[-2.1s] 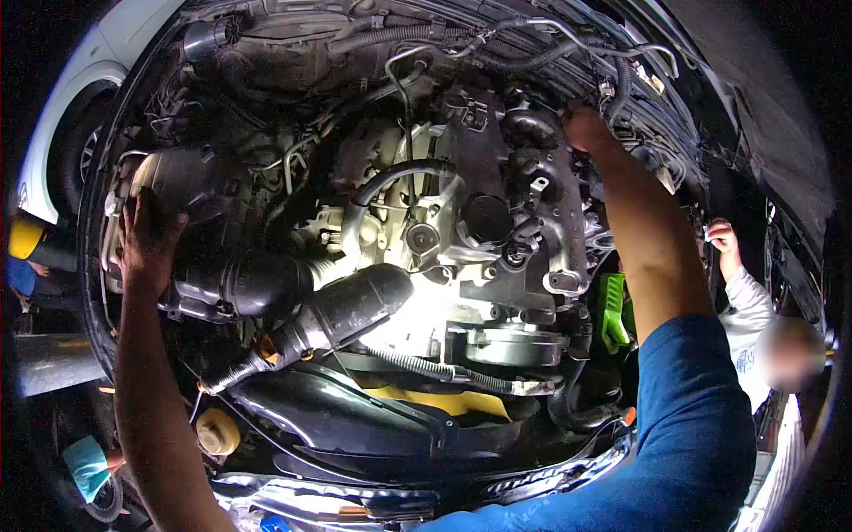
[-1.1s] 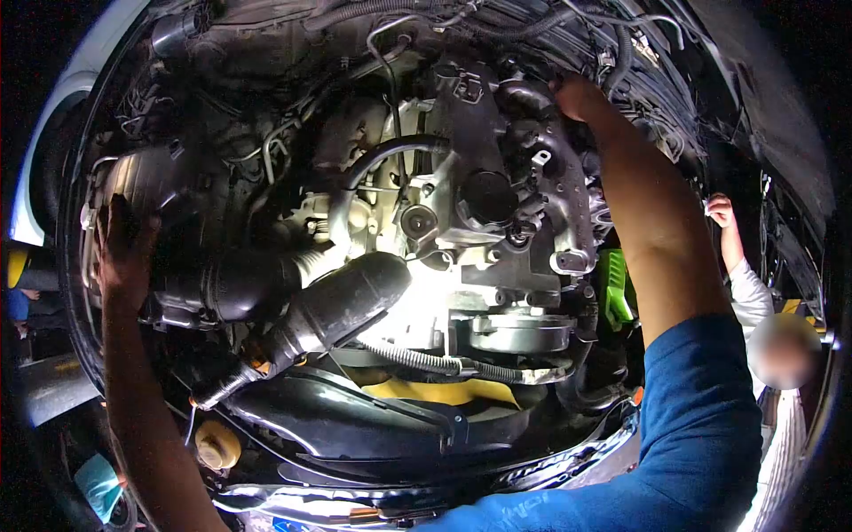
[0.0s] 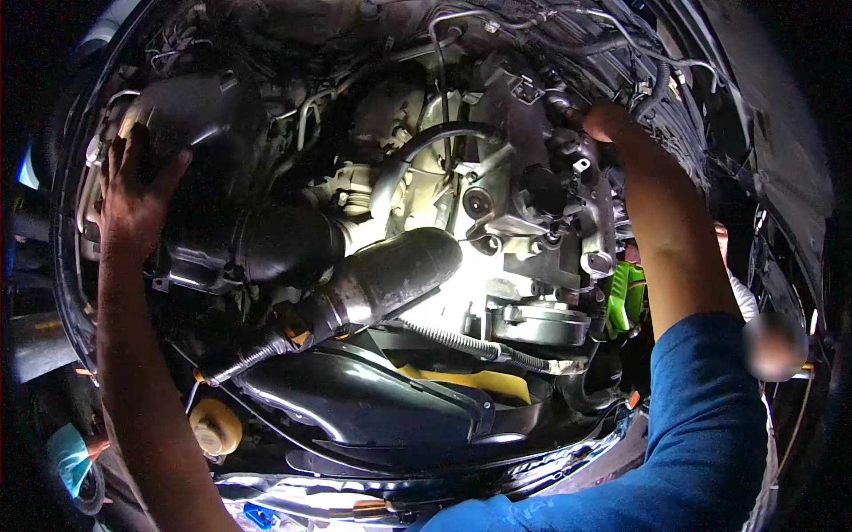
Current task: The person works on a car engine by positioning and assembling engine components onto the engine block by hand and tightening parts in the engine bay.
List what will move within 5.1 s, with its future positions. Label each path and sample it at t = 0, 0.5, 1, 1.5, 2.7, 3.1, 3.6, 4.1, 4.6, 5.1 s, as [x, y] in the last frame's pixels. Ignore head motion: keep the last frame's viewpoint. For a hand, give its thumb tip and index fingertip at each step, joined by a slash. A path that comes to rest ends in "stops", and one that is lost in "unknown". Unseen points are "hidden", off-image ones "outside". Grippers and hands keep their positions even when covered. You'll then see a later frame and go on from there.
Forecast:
grey metal intake manifold: [592, 180] [598, 179] [598, 181] [595, 180] [595, 179] [604, 178] [602, 183] [566, 179] [577, 182] [569, 177]
left hand: [180, 160]/[131, 126] [187, 153]/[137, 121] [183, 156]/[132, 126] [182, 157]/[132, 127] [182, 154]/[137, 122] [184, 151]/[152, 120] [178, 158]/[150, 127] [171, 171]/[133, 132] stops
right hand: [560, 111]/[594, 113] [564, 111]/[596, 118] [571, 117]/[586, 117] [548, 99]/[585, 112] [538, 99]/[576, 104] [553, 108]/[589, 110] [564, 112]/[576, 111] [606, 125]/[609, 127] [639, 154]/[634, 144] [630, 158]/[625, 157]

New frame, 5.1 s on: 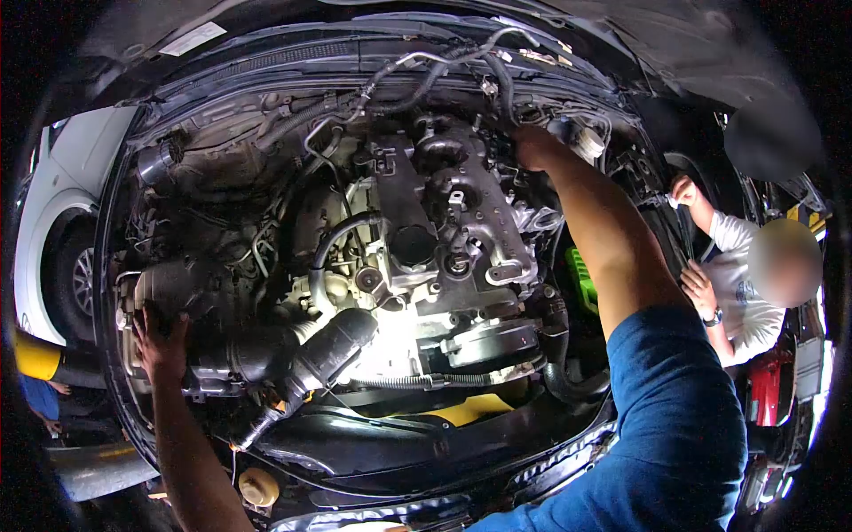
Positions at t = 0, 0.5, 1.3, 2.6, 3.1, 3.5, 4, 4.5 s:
grey metal intake manifold: [485, 199] [456, 202] [540, 199] [563, 212] [448, 206] [395, 202] stops
left hand: [182, 322]/[144, 303] [176, 318]/[145, 298] [288, 297]/[256, 261] [554, 314]/[544, 284] [440, 167]/[421, 166] [393, 138]/[384, 126] [397, 138]/[383, 135] [394, 143]/[383, 142]
right hand: [525, 152]/[522, 153] [434, 132]/[434, 132] [554, 188]/[544, 175] [664, 332]/[659, 318] [658, 350]/[667, 335] [669, 352]/[678, 341] [666, 375]/[660, 385] [676, 372]/[683, 367]

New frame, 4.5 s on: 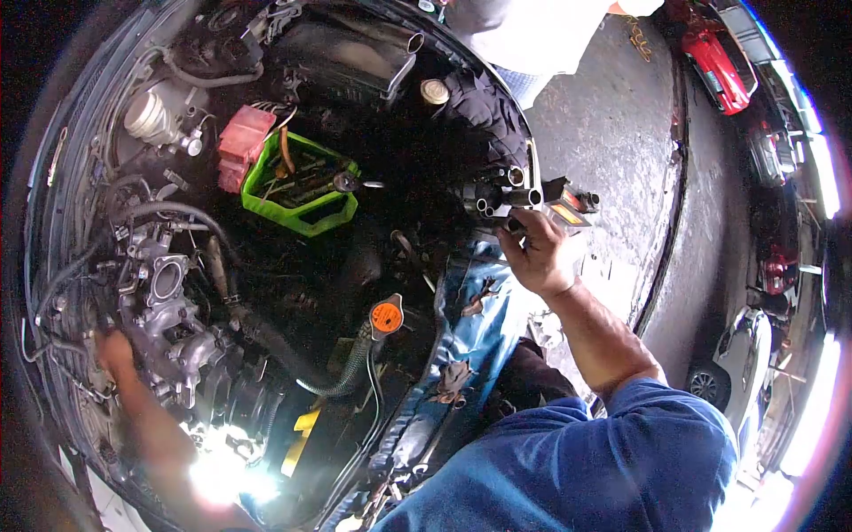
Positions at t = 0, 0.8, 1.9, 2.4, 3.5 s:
left hand: [110, 328]/[110, 327] [114, 335]/[112, 334] [108, 312]/[103, 305] [98, 328]/[98, 324] [99, 315]/[95, 305]
right hand: [503, 232]/[514, 214] [471, 207]/[461, 199] [432, 286]/[415, 264] [435, 287]/[419, 264] [423, 285]/[412, 267]

